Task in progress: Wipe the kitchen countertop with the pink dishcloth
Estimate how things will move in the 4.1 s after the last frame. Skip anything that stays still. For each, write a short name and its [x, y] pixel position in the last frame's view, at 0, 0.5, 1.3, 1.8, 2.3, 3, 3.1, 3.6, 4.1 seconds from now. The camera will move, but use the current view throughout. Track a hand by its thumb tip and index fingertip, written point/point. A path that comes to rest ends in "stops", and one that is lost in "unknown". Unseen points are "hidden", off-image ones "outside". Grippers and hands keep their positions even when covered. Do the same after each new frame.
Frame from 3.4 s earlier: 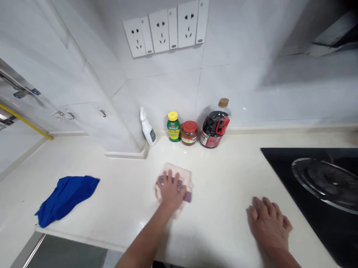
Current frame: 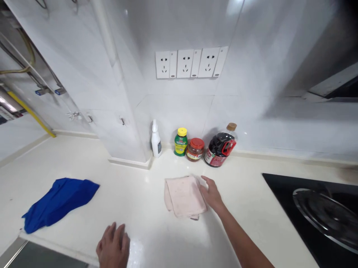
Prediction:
pink dishcloth: [185, 197] [141, 241] outside outside [89, 251] outside outside outside [263, 233]
left hand: [122, 235]/[124, 228] [118, 239]/[122, 234] [122, 241]/[125, 232] outside outside [110, 266]/[115, 258] [120, 253]/[124, 246] [145, 237]/[146, 230] [142, 241]/[144, 232]
right hand: [197, 185]/[197, 178] [128, 251]/[132, 219] outside outside/[127, 260] [85, 264]/[77, 250] outside outside outside [246, 223]/[251, 207]

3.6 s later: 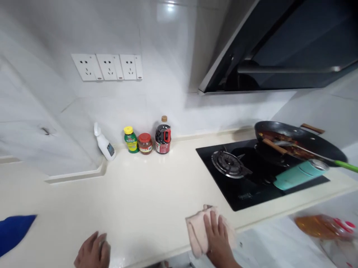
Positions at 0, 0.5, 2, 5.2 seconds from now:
pink dishcloth: [208, 231] [197, 191] [109, 207] [76, 223]
left hand: [104, 243]/[106, 236] [102, 248]/[105, 240] outside [61, 248]/[61, 236]
right hand: [210, 241]/[208, 217] [187, 189]/[189, 176] [94, 222]/[100, 205] [72, 237]/[58, 235]

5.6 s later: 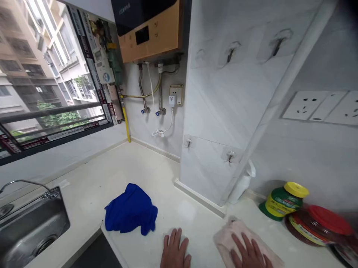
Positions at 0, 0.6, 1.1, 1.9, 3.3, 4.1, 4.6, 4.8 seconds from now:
pink dishcloth: [245, 246] [235, 237] [287, 267] outside outside hidden outside outside
left hand: [186, 253]/[186, 239] [184, 247]/[187, 234] [185, 245]/[184, 231] [198, 256]/[195, 235] outside/[210, 249] outside/[209, 249] unknown
right hand: [237, 249]/[236, 233] [223, 236]/[223, 223] [276, 266]/[267, 245] outside outside unknown

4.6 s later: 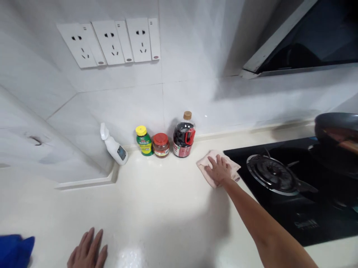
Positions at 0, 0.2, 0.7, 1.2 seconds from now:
pink dishcloth: [218, 167] [202, 166] [160, 182] [125, 241]
right hand: [207, 166]/[210, 158] [193, 165]/[195, 156] [148, 188]/[149, 175] [113, 262]/[108, 238]

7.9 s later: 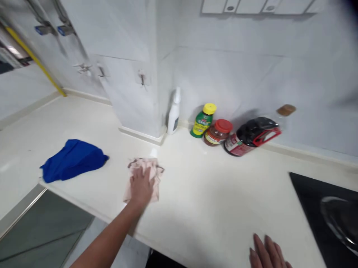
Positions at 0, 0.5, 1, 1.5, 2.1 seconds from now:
pink dishcloth: [143, 179] [208, 184] [213, 186] [223, 238] [224, 267]
left hand: [151, 178]/[148, 168] [222, 194]/[224, 180] [225, 195]/[228, 183] [244, 259]/[247, 238] outside

